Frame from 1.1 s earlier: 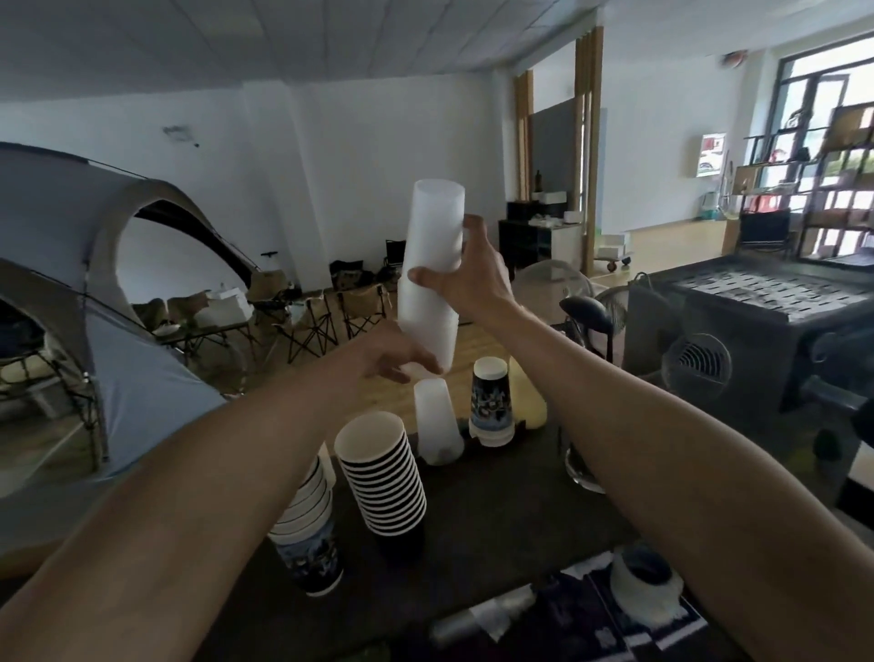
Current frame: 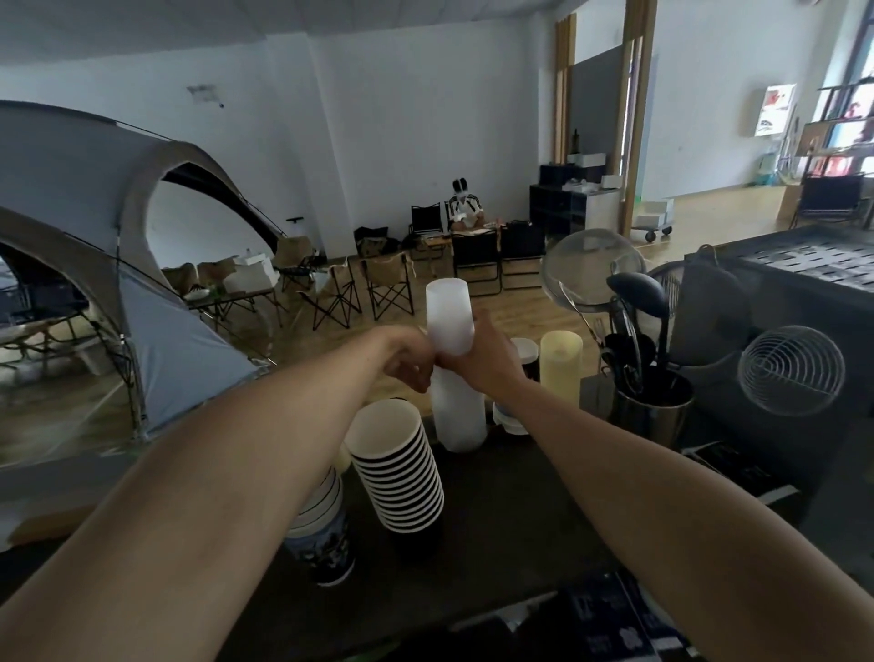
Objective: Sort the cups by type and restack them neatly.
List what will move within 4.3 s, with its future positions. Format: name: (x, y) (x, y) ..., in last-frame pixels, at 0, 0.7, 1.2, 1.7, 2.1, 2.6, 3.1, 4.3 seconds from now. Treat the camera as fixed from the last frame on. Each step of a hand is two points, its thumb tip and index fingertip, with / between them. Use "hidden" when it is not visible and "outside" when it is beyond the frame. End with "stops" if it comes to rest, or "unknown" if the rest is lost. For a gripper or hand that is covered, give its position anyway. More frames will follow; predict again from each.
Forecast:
stack of black paper cups: (400, 476) (400, 476) (403, 464) (408, 316) (368, 322) (379, 360) (390, 403) (388, 398)
stack of blue printed paper cups: (317, 519) (317, 519) (317, 519) (317, 519) (317, 519) (317, 519) (317, 519) (307, 453)
left hand: (422, 385)/(440, 365) (419, 404)/(394, 369) (391, 444)/(404, 382) (326, 305)/(342, 302) (337, 375)/(359, 372) (334, 403)/(363, 410) (348, 419)/(358, 410) (202, 453)/(254, 356)
right hand: (427, 356)/(472, 315) (465, 448)/(460, 437) (398, 555)/(415, 495) (421, 334)/(482, 294) (338, 281)/(379, 237) (344, 314)/(369, 282) (358, 361)/(376, 332) (372, 566)/(384, 489)

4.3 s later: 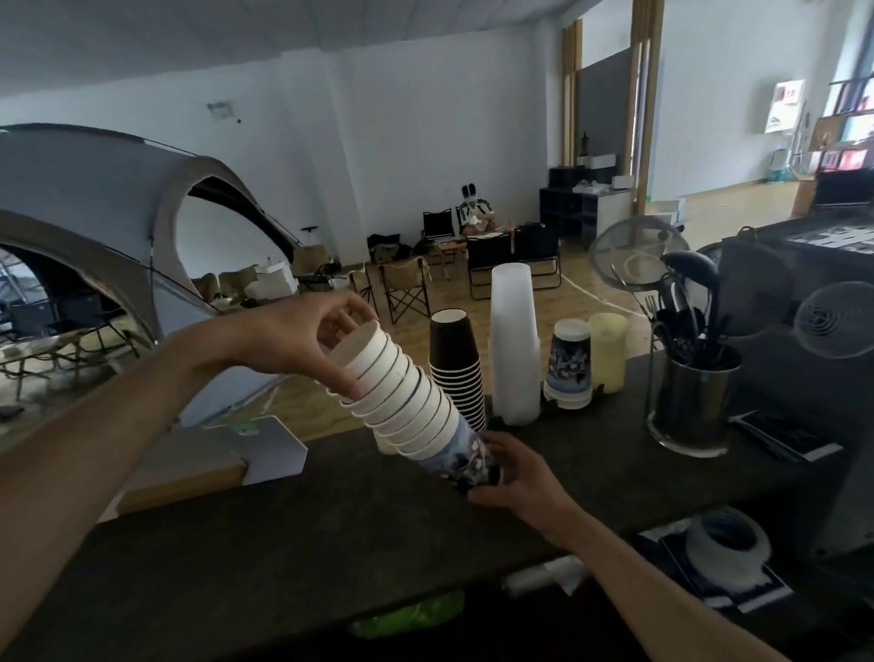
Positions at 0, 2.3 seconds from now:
stack of blue printed paper cups: (412, 410) (572, 321)
left hand: (359, 392)/(378, 321) (606, 380)/(544, 349)
right hand: (471, 506)/(473, 444) (570, 289)/(598, 262)

